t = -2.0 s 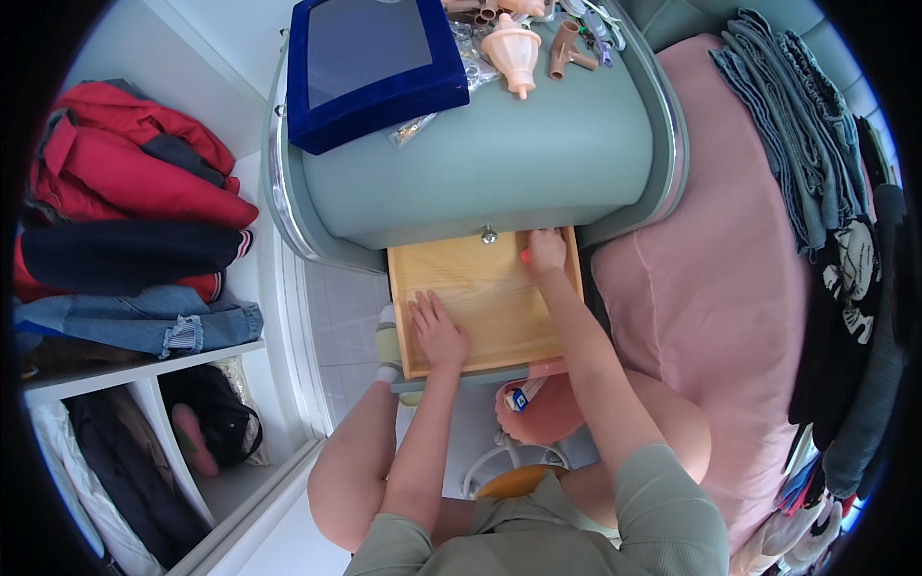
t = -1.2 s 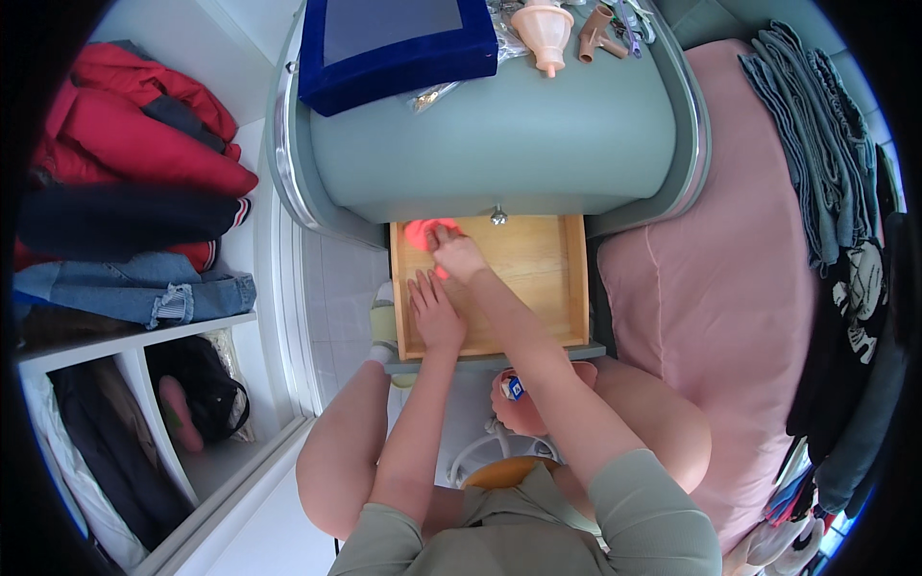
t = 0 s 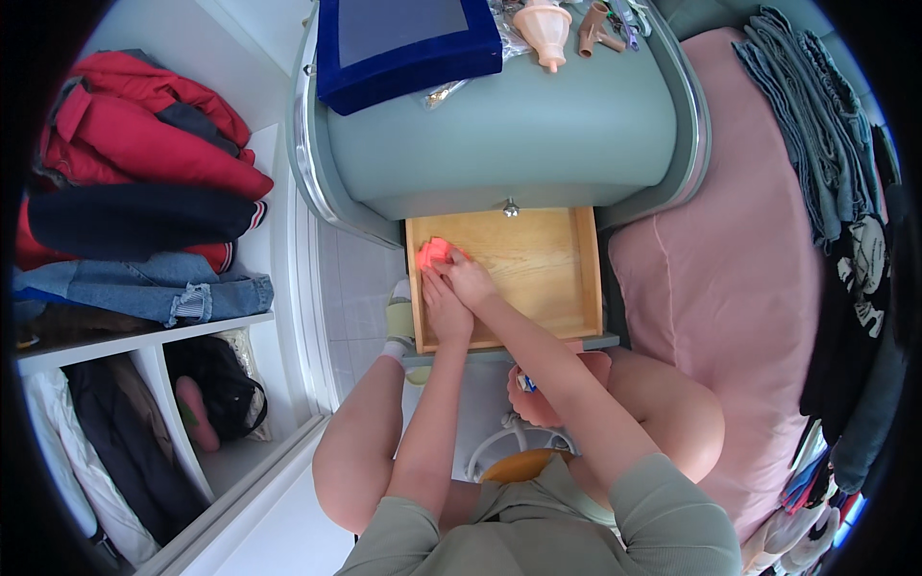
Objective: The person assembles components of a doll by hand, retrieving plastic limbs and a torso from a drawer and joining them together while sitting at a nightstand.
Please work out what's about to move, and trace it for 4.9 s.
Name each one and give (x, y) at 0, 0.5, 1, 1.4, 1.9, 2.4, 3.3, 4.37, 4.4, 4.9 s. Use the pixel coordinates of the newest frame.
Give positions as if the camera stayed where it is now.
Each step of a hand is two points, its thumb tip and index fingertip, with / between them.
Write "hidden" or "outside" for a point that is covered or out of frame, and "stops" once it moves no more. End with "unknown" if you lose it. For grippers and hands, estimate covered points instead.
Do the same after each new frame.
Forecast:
coral pink cloth: (434, 255) (519, 266) (532, 280) (433, 288) (515, 309) (515, 317) (514, 332) (426, 251) (423, 246) (417, 234)
left hand: (463, 291)/(427, 268) (495, 300)/(505, 278) (521, 294)/(523, 276) (444, 318)/(435, 303) (515, 322)/(507, 320) (560, 320)/(559, 319) (507, 332)/(510, 326) (399, 269)/(408, 252) (397, 267)/(406, 248) (402, 257)/(407, 231)
right hand: (448, 275)/(439, 261) (537, 271)/(534, 267) (534, 289)/(543, 269) (449, 311)/(437, 299) (516, 313)/(505, 308) (566, 316)/(561, 312) (526, 330)/(507, 326) (445, 254)/(429, 241) (442, 247)/(426, 233) (426, 240)/(424, 223)

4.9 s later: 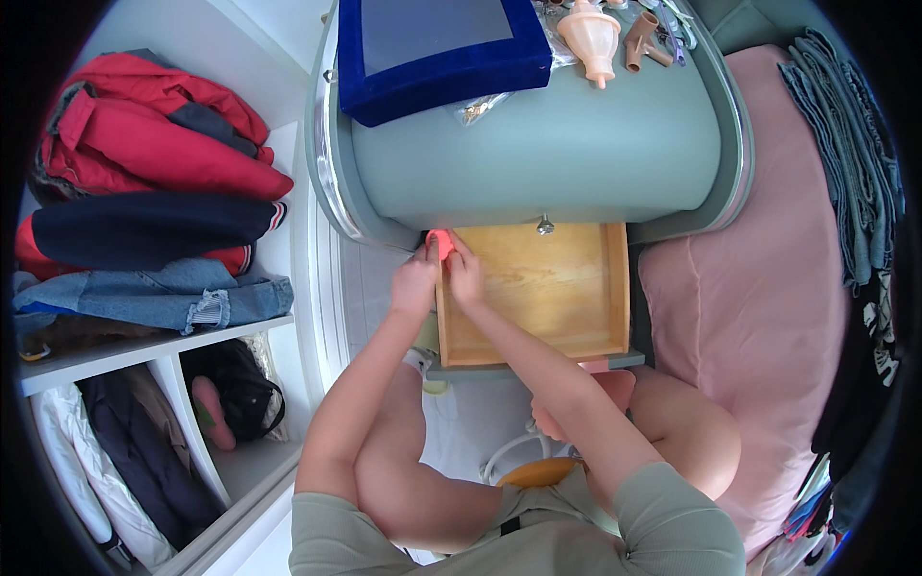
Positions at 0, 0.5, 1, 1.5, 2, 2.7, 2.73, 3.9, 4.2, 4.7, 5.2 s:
coral pink cloth: (441, 243) (436, 274) (437, 311) (489, 296) (606, 248) (606, 247) (607, 250) (580, 327) (555, 351) (587, 294) (584, 208)
left hand: (425, 267)/(431, 240) (425, 290)/(425, 269) (426, 327)/(433, 317) (471, 314)/(474, 302) (598, 262)/(599, 246) (597, 266)/(599, 261) (597, 269)/(598, 265) (562, 327)/(557, 329) (521, 321)/(528, 323) (547, 293)/(544, 228) (567, 180)/(575, 169)
right hand: (451, 250)/(448, 232) (442, 278)/(444, 262) (443, 316)/(446, 304) (505, 295)/(497, 283) (630, 258)/(624, 242) (618, 263)/(613, 250) (618, 267)/(613, 256) (603, 342)/(587, 325) (586, 400)/(558, 347) (651, 291)/(617, 262) (642, 221)/(634, 184)

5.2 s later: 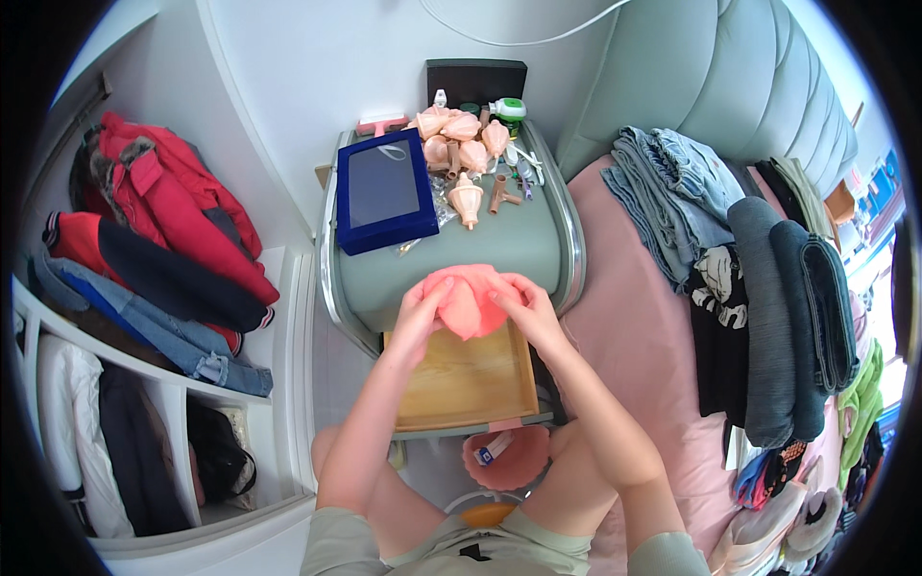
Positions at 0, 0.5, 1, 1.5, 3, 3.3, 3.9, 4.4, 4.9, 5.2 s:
coral pink cloth: (468, 300) (416, 212) (392, 179) stops
peach plastic lantern-shaped piece: (465, 199) (465, 199) (465, 199) (465, 199) (515, 299) (477, 354) (471, 384) (460, 381) (458, 378) (460, 372)
left hand: (448, 280)/(457, 277) (397, 219)/(388, 209) (380, 199)/(372, 180) (479, 251)/(459, 204) (502, 361)/(501, 310) (478, 400)/(461, 362) (461, 415)/(459, 385) (457, 402)/(453, 379) (457, 395)/(454, 381) (456, 372)/(447, 356)
right hand: (492, 296)/(490, 279) (439, 232)/(444, 197) (457, 187)/(455, 164) (495, 219)/(493, 200) (509, 327)/(529, 302) (477, 381)/(490, 356) (466, 404)/(478, 388) (458, 392)/(465, 388) (462, 393)/(468, 385) (467, 384)/(485, 363)

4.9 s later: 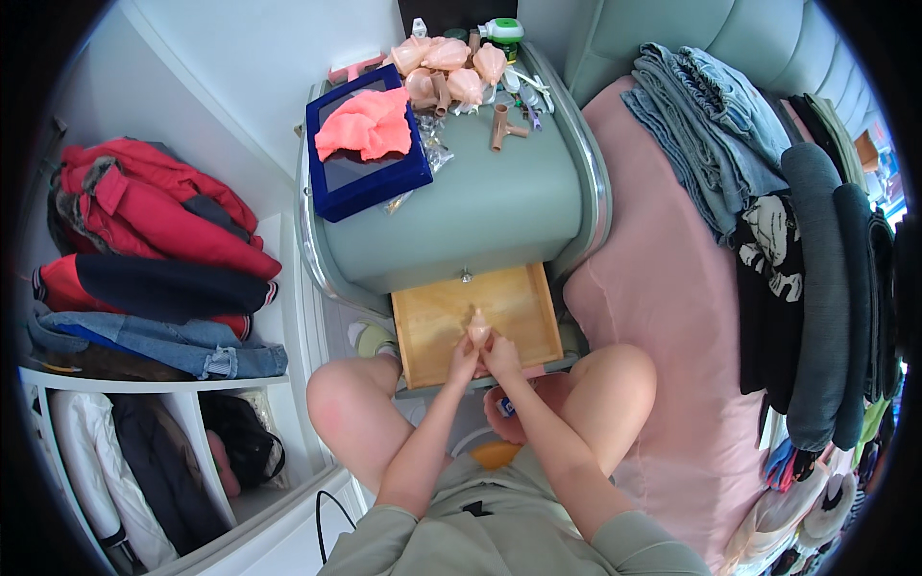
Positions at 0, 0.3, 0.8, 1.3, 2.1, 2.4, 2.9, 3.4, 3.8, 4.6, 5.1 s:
brown branched plastic connector: (503, 128) (503, 128) (503, 128) (503, 128) (496, 139) (499, 156) (497, 195) (505, 289) (513, 315) (532, 342) (540, 336)
left hand: (477, 349)/(473, 333) (473, 325)/(462, 308) (482, 226)/(491, 204) (493, 178)/(485, 149) (502, 185)/(486, 163) (491, 194)/(486, 176) (481, 233)/(491, 221) (515, 313)/(515, 304) (514, 337)/(512, 324) (527, 356)/(528, 350) (534, 361)/(530, 354)
right hand: (482, 345)/(489, 336) (486, 337)/(504, 312) (489, 256)/(490, 239) (528, 167)/(535, 142) (527, 168)/(528, 146) (524, 174)/(530, 164) (515, 202)/(520, 188) (513, 289)/(515, 274) (520, 317)/(521, 308) (544, 337)/(546, 338) (542, 349)/(545, 339)

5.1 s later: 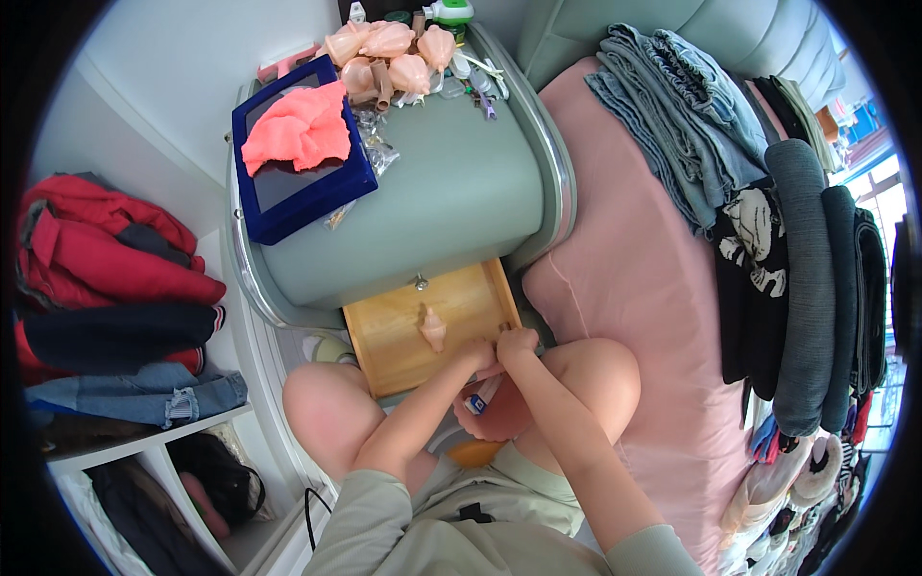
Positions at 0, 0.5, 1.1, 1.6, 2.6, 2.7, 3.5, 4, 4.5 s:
peach plastic ribbed bud-shaped piece: (409, 75) (409, 75) (409, 75) (409, 75) (409, 77) (412, 75) (462, 146) (483, 235) (465, 307)
left hand: (499, 357)/(493, 350) (493, 349)/(496, 342) (503, 326)/(524, 312) (434, 218)/(434, 176) (430, 162)/(401, 116) (431, 162)/(401, 116) (442, 181)/(423, 131) (456, 264)/(444, 209) (427, 312)/(423, 289)
right hand: (506, 345)/(508, 333) (512, 305)/(515, 304) (512, 272)/(499, 268) (477, 217)/(462, 209) (418, 101)/(435, 93) (422, 96)/(437, 92) (489, 171)/(489, 161) (511, 255)/(507, 241) (498, 307)/(494, 293)

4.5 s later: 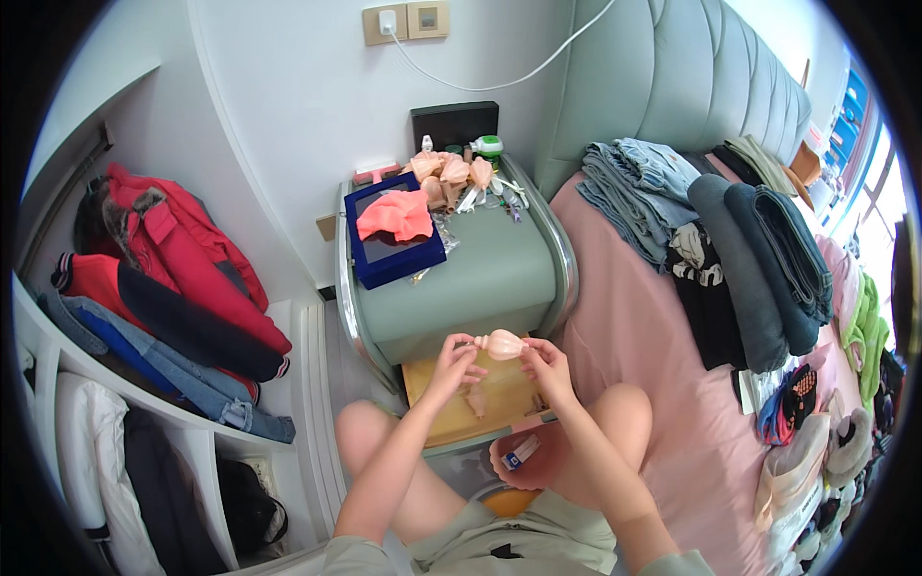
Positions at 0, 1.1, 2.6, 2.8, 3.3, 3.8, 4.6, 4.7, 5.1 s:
peach plastic ribbed bud-shaped piece: (501, 344) (484, 390) (476, 370) stops
left hand: (474, 352)/(471, 339) (473, 397)/(462, 391) (471, 381)/(466, 368) (470, 380)/(471, 367) (457, 349)/(465, 340) (465, 294)/(466, 272) (471, 245)/(447, 225) (471, 245)/(444, 224) (475, 242)/(451, 219)
right hand: (525, 348)/(523, 343) (501, 394)/(503, 384) (493, 371)/(490, 360) (497, 360)/(491, 350) (499, 314)/(489, 308) (485, 286)/(473, 279) (463, 204)/(459, 185) (460, 201)/(455, 181) (457, 204)/(457, 189)

